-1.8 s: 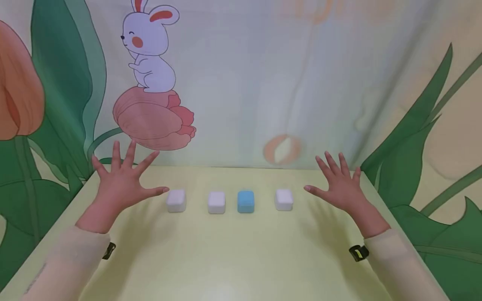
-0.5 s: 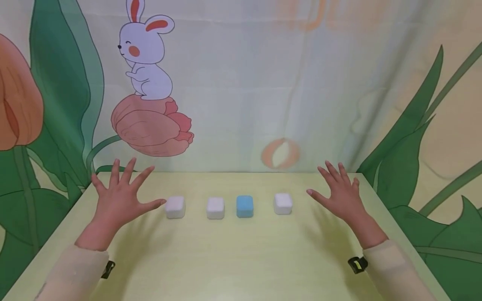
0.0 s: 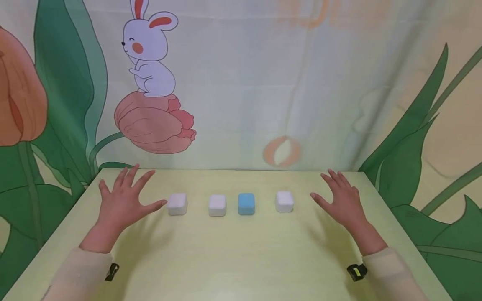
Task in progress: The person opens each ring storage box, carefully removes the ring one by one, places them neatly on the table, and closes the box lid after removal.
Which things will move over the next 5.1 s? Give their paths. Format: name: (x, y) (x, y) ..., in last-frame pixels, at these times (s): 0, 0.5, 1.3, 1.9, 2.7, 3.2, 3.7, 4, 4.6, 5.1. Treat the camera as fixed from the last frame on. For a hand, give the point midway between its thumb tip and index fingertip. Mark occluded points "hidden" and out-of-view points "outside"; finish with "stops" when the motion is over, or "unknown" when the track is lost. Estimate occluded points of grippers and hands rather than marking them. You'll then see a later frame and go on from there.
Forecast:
left hand: (162, 184) (162, 190) (163, 204) (164, 212) (164, 209) (164, 206) (165, 202) (167, 200) (171, 198) (173, 198)
right hand: (304, 181) (305, 187) (302, 198) (288, 213) (258, 215) (235, 211) (213, 201) (204, 198) (188, 195) (184, 194)

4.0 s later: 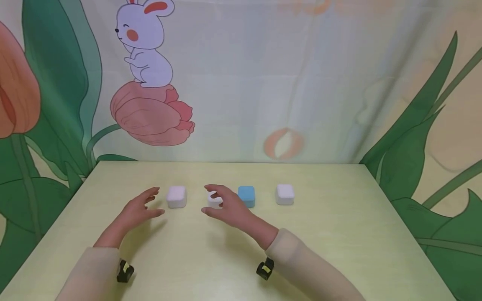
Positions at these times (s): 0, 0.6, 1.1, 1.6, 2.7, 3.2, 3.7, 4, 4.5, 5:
right hand: (203, 192) (188, 189) (183, 187) (185, 188) (182, 189) (181, 189) (181, 188) (181, 188) (181, 185) (180, 181)

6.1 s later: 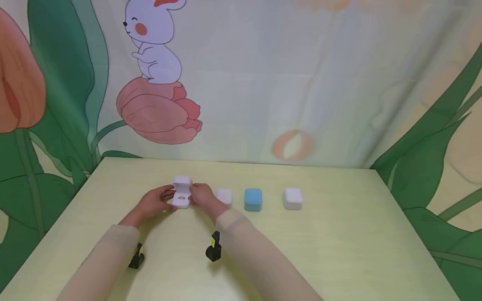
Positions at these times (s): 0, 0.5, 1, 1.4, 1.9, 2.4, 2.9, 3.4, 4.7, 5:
right hand: (191, 182) (190, 190) (187, 194) (186, 195) (185, 194) (184, 194) (184, 193) (183, 193) (185, 191) (187, 188)

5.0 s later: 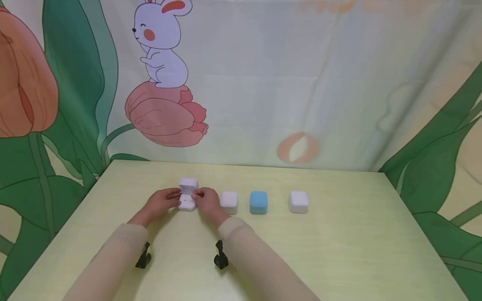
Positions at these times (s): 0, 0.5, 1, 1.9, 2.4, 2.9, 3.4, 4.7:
small metal ring: (192, 196) (192, 195) (187, 194) (184, 209) (177, 227) (176, 236) stops
right hand: (193, 191) (194, 189) (192, 190) (190, 203) (182, 217) (181, 227) (181, 228) (190, 203)

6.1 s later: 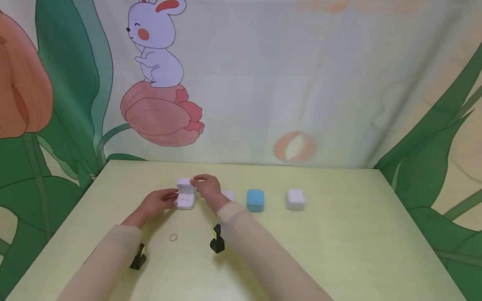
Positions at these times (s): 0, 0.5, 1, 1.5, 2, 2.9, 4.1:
right hand: (193, 177) (192, 177) (191, 177) (190, 180) (190, 182) (189, 187) (188, 194)

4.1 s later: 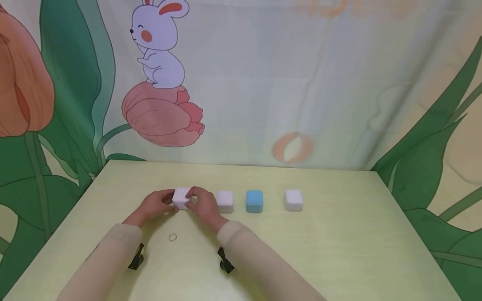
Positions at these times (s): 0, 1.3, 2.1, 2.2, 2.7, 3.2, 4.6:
left hand: (179, 194) (164, 192) (191, 203) (194, 204) (208, 203) (212, 198) (213, 194)
right hand: (187, 195) (197, 204) (225, 213) (227, 212) (230, 202) (227, 199) (224, 191)

